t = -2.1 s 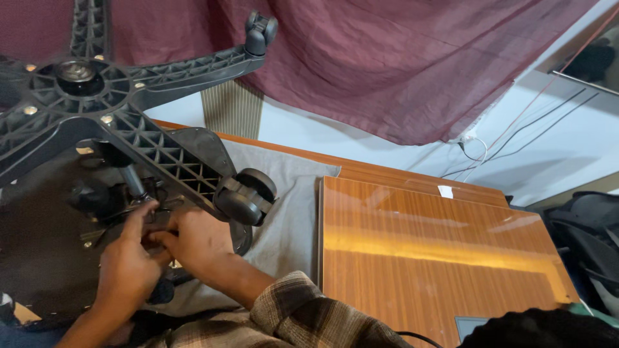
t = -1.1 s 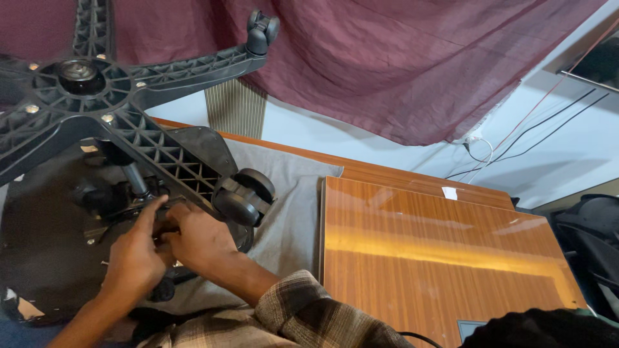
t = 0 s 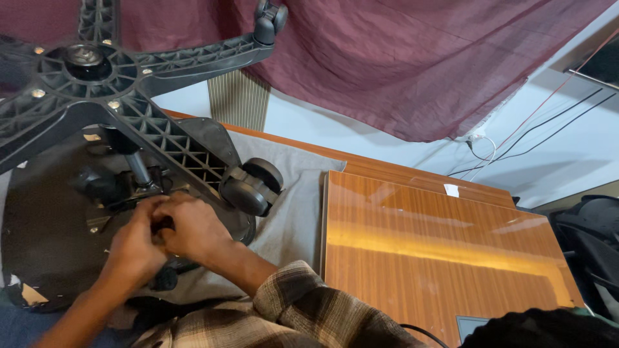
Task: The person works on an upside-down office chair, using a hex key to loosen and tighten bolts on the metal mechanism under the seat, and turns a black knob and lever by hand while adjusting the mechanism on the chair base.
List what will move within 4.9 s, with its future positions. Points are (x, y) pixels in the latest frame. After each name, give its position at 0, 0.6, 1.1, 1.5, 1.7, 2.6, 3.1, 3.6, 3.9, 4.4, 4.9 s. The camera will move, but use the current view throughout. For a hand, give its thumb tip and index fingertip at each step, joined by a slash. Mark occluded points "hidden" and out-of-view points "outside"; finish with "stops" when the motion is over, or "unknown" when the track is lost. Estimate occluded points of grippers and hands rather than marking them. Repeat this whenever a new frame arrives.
left hand: (171, 237)/(163, 203) (173, 237)/(167, 214) (172, 234)/(164, 204) (160, 236)/(157, 208) (162, 236)/(152, 199) (164, 235)/(150, 180) (163, 241)/(152, 195) (168, 240)/(158, 193) (168, 244)/(159, 199) (167, 240)/(147, 181) (171, 232)/(146, 174)
right hand: (161, 234)/(155, 217) (159, 232)/(178, 222) (160, 230)/(172, 219) (152, 235)/(161, 228) (150, 235)/(142, 222) (156, 235)/(156, 215) (155, 239)/(154, 220) (162, 233)/(158, 219) (159, 237)/(169, 221) (159, 234)/(157, 214) (155, 223)/(154, 213)

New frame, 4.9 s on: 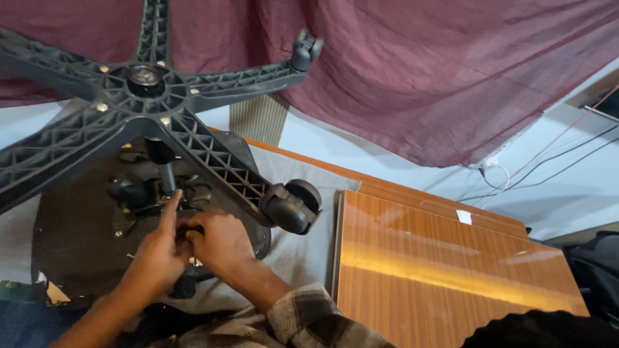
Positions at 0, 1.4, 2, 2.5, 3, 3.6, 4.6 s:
black plastic caster wheel: (190, 233) (181, 230) (178, 230) (172, 236) (178, 232) (190, 234) (182, 232)
left hand: (195, 243)/(178, 186) (184, 244)/(179, 203) (185, 242)/(186, 216) (188, 243)/(188, 218) (191, 248)/(184, 216) (186, 240)/(182, 209) (188, 238)/(180, 208)
right hand: (184, 232)/(182, 223) (177, 237)/(180, 223) (179, 236)/(192, 229) (168, 241)/(181, 234) (177, 237)/(193, 237) (180, 239)/(191, 229) (183, 233)/(179, 226)

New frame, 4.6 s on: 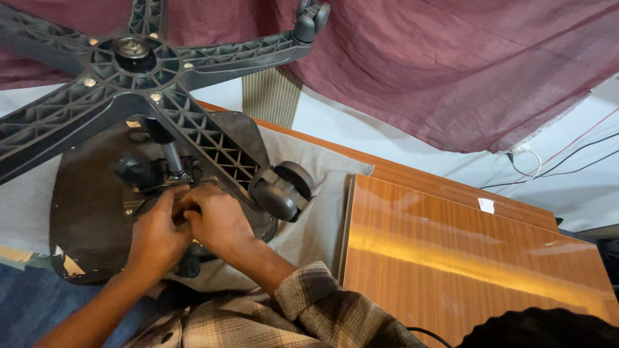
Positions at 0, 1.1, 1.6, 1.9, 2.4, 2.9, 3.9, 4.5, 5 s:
black plastic caster wheel: (186, 213) (198, 225) (186, 222) (190, 220) stops
left hand: (193, 218)/(184, 188) (201, 242)/(210, 207) (191, 228)/(179, 175) (193, 229)/(181, 186) (187, 225)/(181, 195) (191, 224)/(193, 198) (190, 225)/(189, 192) (193, 225)/(185, 179) (186, 223)/(174, 176)
right hand: (186, 213)/(182, 206) (181, 235)/(188, 219) (180, 221)/(175, 213) (185, 221)/(201, 216) (182, 219)/(202, 209) (183, 220)/(200, 214) (182, 221)/(187, 198) (184, 218)/(187, 209) (176, 220)/(183, 207)

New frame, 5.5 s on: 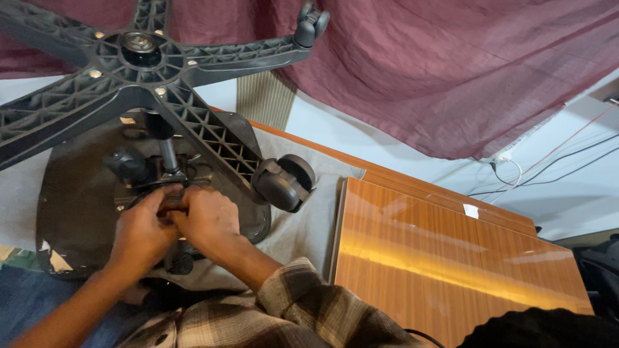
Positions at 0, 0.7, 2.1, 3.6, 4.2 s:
black plastic caster wheel: (174, 210) (180, 208) (185, 207) (194, 220) (189, 212)
left hand: (181, 220)/(176, 189) (193, 220)/(183, 176) (194, 223)/(194, 173) (202, 233)/(201, 196) (124, 245)/(113, 234)
right hand: (172, 212)/(185, 207) (179, 211)/(182, 204) (180, 212)/(186, 196) (197, 212)/(219, 202) (181, 217)/(196, 217)

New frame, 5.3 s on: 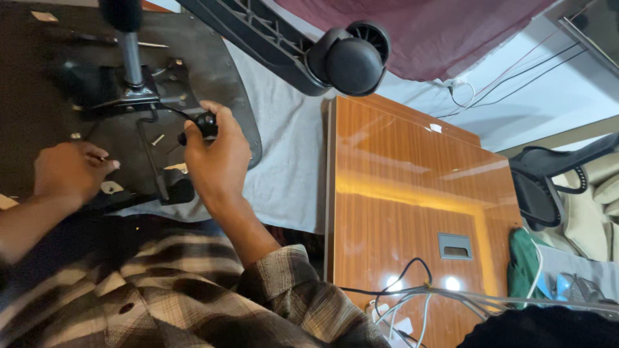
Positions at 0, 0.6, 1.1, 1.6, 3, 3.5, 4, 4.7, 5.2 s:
black plastic caster wheel: (202, 127) (171, 121) (138, 136) (119, 146) (79, 163) (84, 149) (70, 154) (71, 139) (63, 143)
small metal bolt: (104, 159) (100, 181) (111, 184) (107, 185) hidden hidden hidden hidden hidden
left hand: (116, 165)/(102, 159) (102, 184)/(103, 175) (113, 192)/(103, 171) (109, 194)/(105, 183) (102, 199)/(95, 195) (123, 208)/(113, 193) (107, 194)/(102, 191) (108, 198)/(101, 190) (110, 188)/(97, 181)
right hand: (189, 121)/(204, 101) (155, 120)/(170, 101) (112, 147)/(128, 115) (95, 160)/(106, 124) (43, 165)/(61, 146) (43, 150)/(74, 134) (39, 160)/(49, 140) (35, 147)/(53, 122) (29, 152)/(53, 132)

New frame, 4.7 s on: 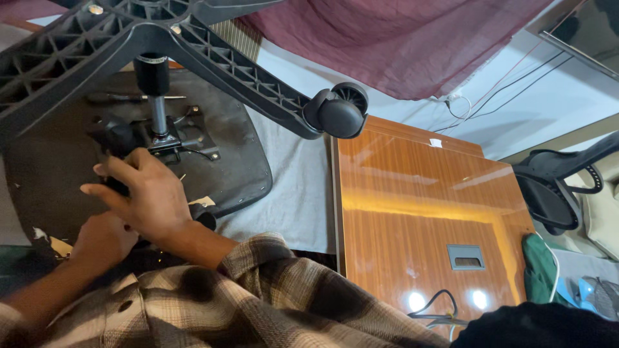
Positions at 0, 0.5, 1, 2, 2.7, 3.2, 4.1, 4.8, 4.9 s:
black plastic caster wheel: (116, 184) (110, 187) (115, 190) (127, 185) (128, 190) (124, 189) (127, 185) (120, 188) (117, 190)
left hand: (139, 230)/(132, 224) (141, 222)/(129, 216) (134, 219)/(126, 206) (120, 199)/(115, 160) (128, 206)/(122, 164) (121, 206)/(122, 164) (128, 205)/(121, 159) (118, 203)/(114, 155) (123, 208)/(120, 152)
right hand: (90, 193)/(103, 171) (86, 197)/(103, 179) (85, 194)/(99, 182) (105, 191)/(122, 178) (112, 195)/(125, 182) (106, 198)/(122, 183) (116, 193)/(132, 177) (112, 198)/(109, 173) (113, 198)/(106, 177)

